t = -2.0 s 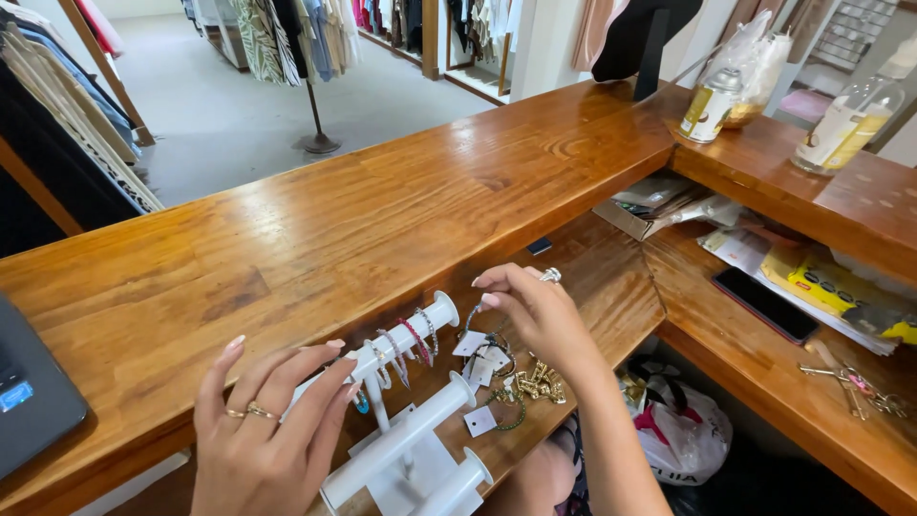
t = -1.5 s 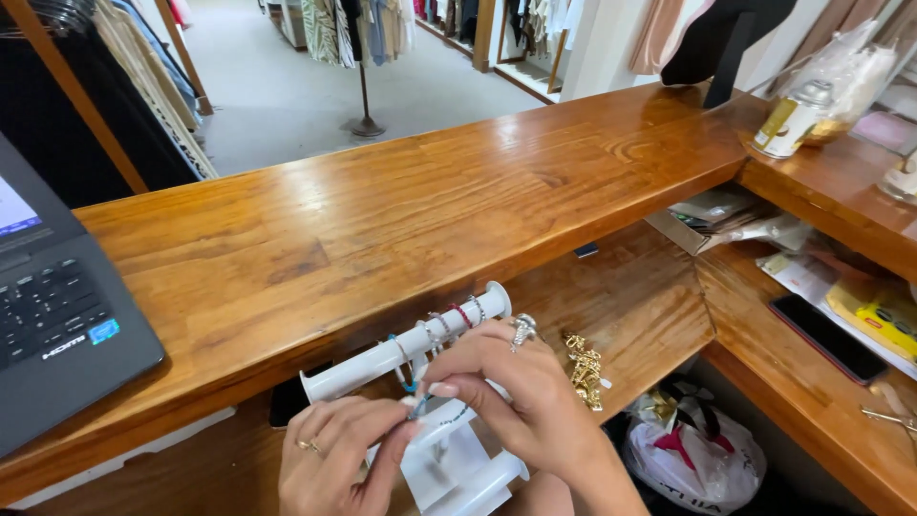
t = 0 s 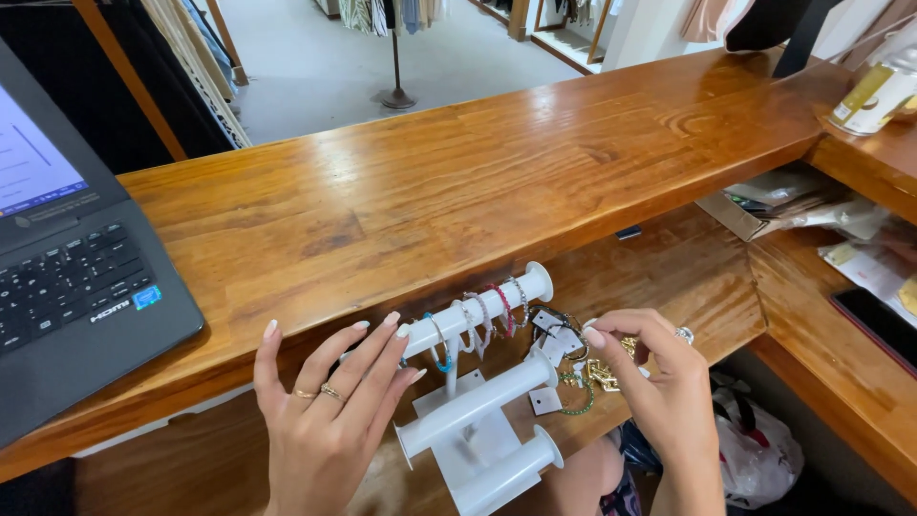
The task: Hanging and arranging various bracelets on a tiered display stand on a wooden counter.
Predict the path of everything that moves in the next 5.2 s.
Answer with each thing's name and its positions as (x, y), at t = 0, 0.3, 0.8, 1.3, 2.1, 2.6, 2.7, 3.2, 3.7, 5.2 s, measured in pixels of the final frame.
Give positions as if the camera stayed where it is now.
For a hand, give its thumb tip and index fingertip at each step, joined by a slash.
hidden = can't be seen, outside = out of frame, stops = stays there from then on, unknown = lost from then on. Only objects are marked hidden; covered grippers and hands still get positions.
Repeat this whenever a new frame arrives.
yellow and white beaded bracelet: hidden hidden hidden hidden hidden (582, 336) (582, 335) (580, 279) (476, 375) (398, 357)
teal beaded bracelet: hidden hidden hidden hidden hidden hidden hidden (600, 302) hidden (576, 296)
left hand: (413, 359)/(401, 333) (424, 356)/(415, 335) (419, 351)/(406, 338) (380, 354)/(386, 347) (370, 350)/(379, 342) (370, 352)/(377, 342) (369, 350)/(379, 343) (377, 344)/(380, 344) (445, 445)/(404, 365) (381, 381)/(386, 359)
right hand: (595, 333)/(591, 338) (620, 327)/(618, 331) (573, 310)/(562, 303) (555, 308)/(556, 310) (595, 288)/(579, 279) (585, 337)/(576, 330) (585, 339)/(579, 333) (600, 273)/(604, 270) (482, 341)/(491, 325) (573, 324)/(571, 325)

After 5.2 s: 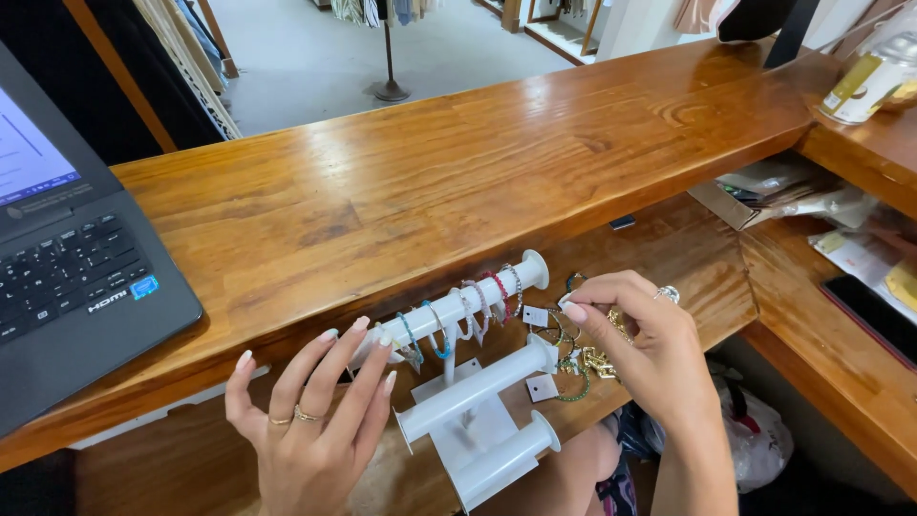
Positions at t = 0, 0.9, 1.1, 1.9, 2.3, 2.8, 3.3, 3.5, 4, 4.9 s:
teal beaded bracelet: (573, 284) (592, 288) (587, 286) (367, 398) (351, 361) (389, 369) (374, 354) stops
silver beaded bracelet: hidden (551, 326) (551, 326) (551, 326) (551, 326) (551, 326) (551, 326) (551, 326) (551, 326) (601, 281)
left hand: (382, 369)/(386, 348) (371, 383)/(389, 363) (373, 386)/(387, 364) (359, 414)/(324, 376) (309, 370)/(297, 358) (317, 372)/(312, 346) (376, 359)/(362, 338) (392, 356)/(375, 333) (374, 368)/(361, 339) (359, 378)/(352, 353)
right hand: (570, 312)/(568, 313) (594, 279)/(610, 283) (587, 274)/(601, 272) (353, 368)/(359, 355) (321, 335)/(330, 324) (350, 327)/(359, 322) (506, 277)/(486, 268) (556, 285)/(540, 280) (586, 313)/(581, 307) (605, 265)/(607, 265)

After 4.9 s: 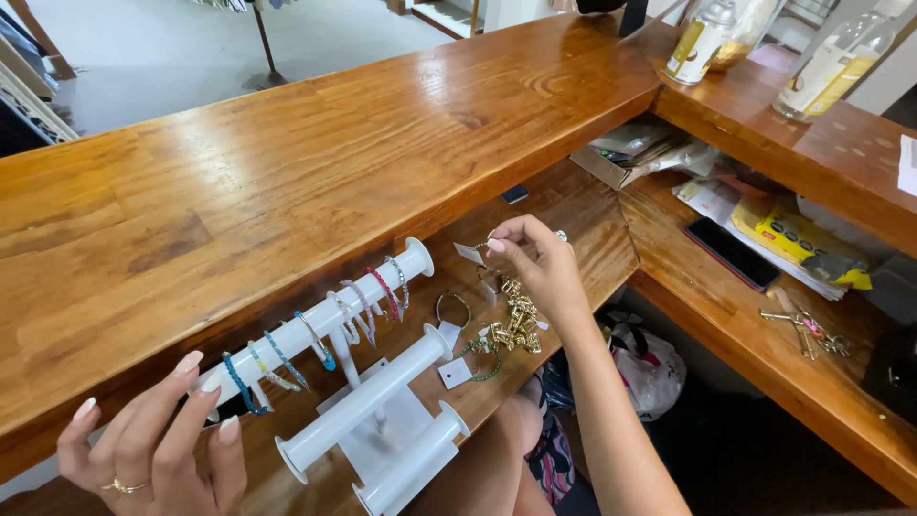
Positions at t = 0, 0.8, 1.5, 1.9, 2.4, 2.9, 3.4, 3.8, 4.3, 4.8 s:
silver beaded bracelet: (490, 259) (436, 323) (191, 406) (213, 399) stops
pale yellow-green beaded bracelet: (453, 311) (453, 311) (453, 311) (453, 311) (453, 311) (453, 311) (453, 311) (453, 311) (446, 299) (466, 285)
left hand: (220, 419)/(209, 391) (171, 442)/(155, 418) (176, 428)/(161, 411) (196, 423)/(188, 404) (250, 392)/(207, 364) (275, 373)/(239, 352) (256, 374)/(226, 360) (236, 395)/(210, 368) (168, 418)/(180, 379) (194, 432)/(200, 409)
right hand: (492, 242)/(494, 242) (448, 314)/(448, 305) (138, 371)/(126, 363) (265, 301)/(272, 301) (315, 352)/(280, 326) (331, 342)/(297, 313) (475, 268)/(467, 247) (459, 294)/(449, 287) (448, 282)/(448, 282) (476, 276)/(473, 270)

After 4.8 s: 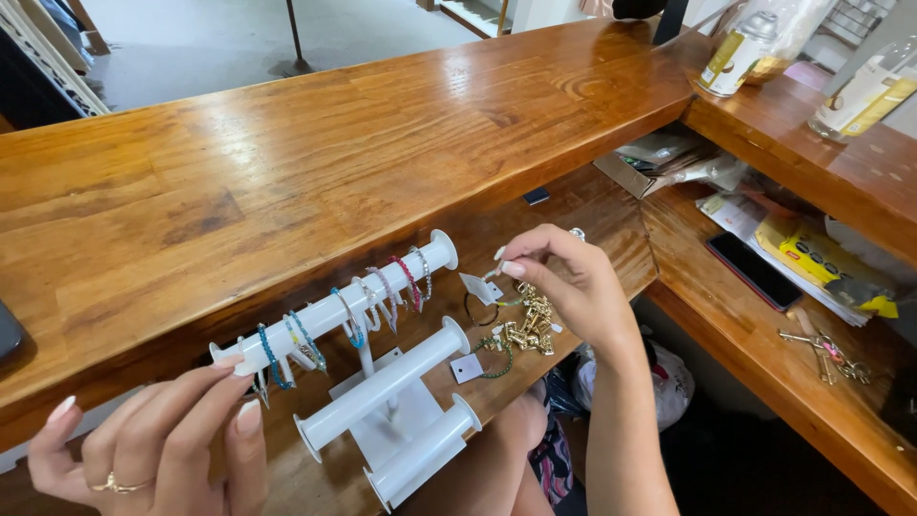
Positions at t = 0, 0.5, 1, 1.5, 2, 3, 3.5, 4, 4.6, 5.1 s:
pale yellow-green beaded bracelet: (496, 275) (480, 339) (445, 331) (440, 346) (437, 348) hidden hidden hidden (401, 367) (401, 367)
green beaded bracelet: (493, 360) (493, 360) (493, 360) (493, 360) (493, 360) (492, 362) (488, 346) (435, 318) (431, 352) (424, 356)
left hand: (233, 393)/(238, 373) (224, 408)/(234, 384) (233, 406)/(243, 385) (228, 410)/(246, 391) (232, 413)/(249, 392) (400, 404)/(426, 362) (400, 407)/(415, 376) (408, 405)/(418, 377) (397, 410)/(411, 378) (402, 411)/(414, 380)
right hand: (506, 267)/(503, 261) (490, 327)/(489, 325) (442, 306)/(443, 301) (471, 315)/(459, 312) (445, 371)/(428, 358) (502, 352)/(501, 346) (489, 335)/(495, 341) (451, 321)/(455, 316) (455, 352)/(436, 336) (444, 368)/(432, 344)

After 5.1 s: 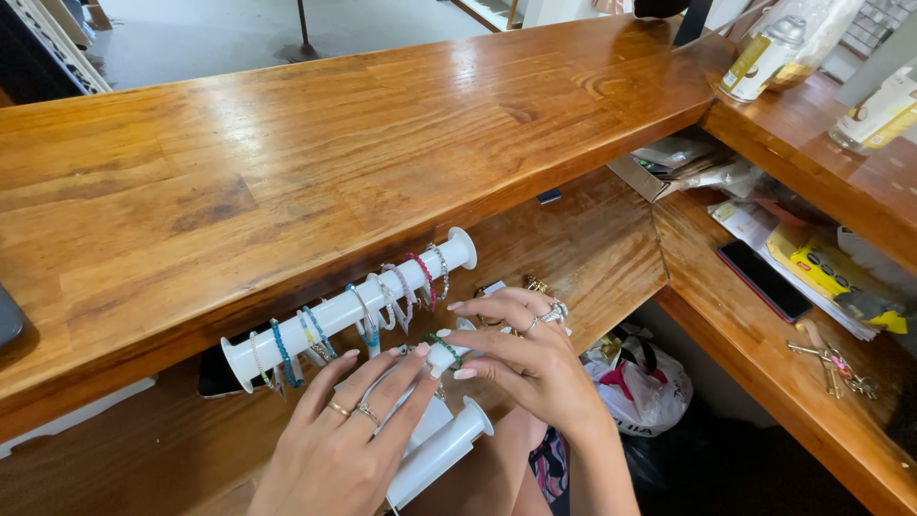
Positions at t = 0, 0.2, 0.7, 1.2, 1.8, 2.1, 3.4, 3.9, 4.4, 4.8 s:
thin black bracelet: (491, 302) (491, 302) (491, 302) (496, 311) (344, 429) (321, 451) (357, 376) (370, 380) (355, 398) (322, 458)
left hand: (418, 409)/(431, 378) (417, 419)/(430, 384) (292, 423)/(323, 399) (252, 424)/(288, 401) (365, 502)/(286, 414) (312, 460)/(312, 460) (331, 365)/(339, 367) (350, 377)/(337, 402) (304, 383)/(325, 411) (307, 422)/(307, 419)
right hand: (462, 367)/(449, 342) (502, 336)/(490, 314) (488, 309)/(488, 284) (487, 299)/(494, 295) (370, 423)/(381, 411) (350, 431)/(362, 432) unknown

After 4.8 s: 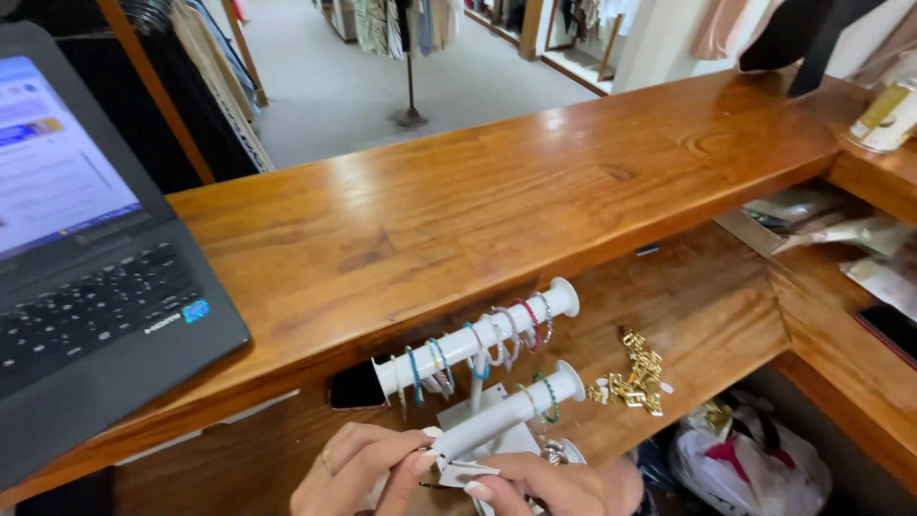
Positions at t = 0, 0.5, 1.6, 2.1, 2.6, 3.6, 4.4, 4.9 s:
white three-tier bracelet stand: (491, 420) (491, 420) (491, 420) (491, 420) (491, 420) (485, 416) (464, 409) (464, 409)
thin black bracelet: (441, 474) (457, 443) hidden (507, 419) stops
left hand: (427, 442)/(426, 440) (418, 434)/(411, 431) (498, 464)/(502, 436) (471, 453)/(488, 428) (451, 452)/(456, 432) (433, 461)/(418, 422) (425, 465)/(399, 419) outside/(339, 442)
right hand: (479, 464)/(480, 479) (489, 466)/(495, 473) (576, 455)/(574, 455) (633, 435)/(632, 446) (659, 402)/(655, 388) (562, 411)/(551, 373) (631, 348)/(621, 325) (617, 403)/(622, 382)

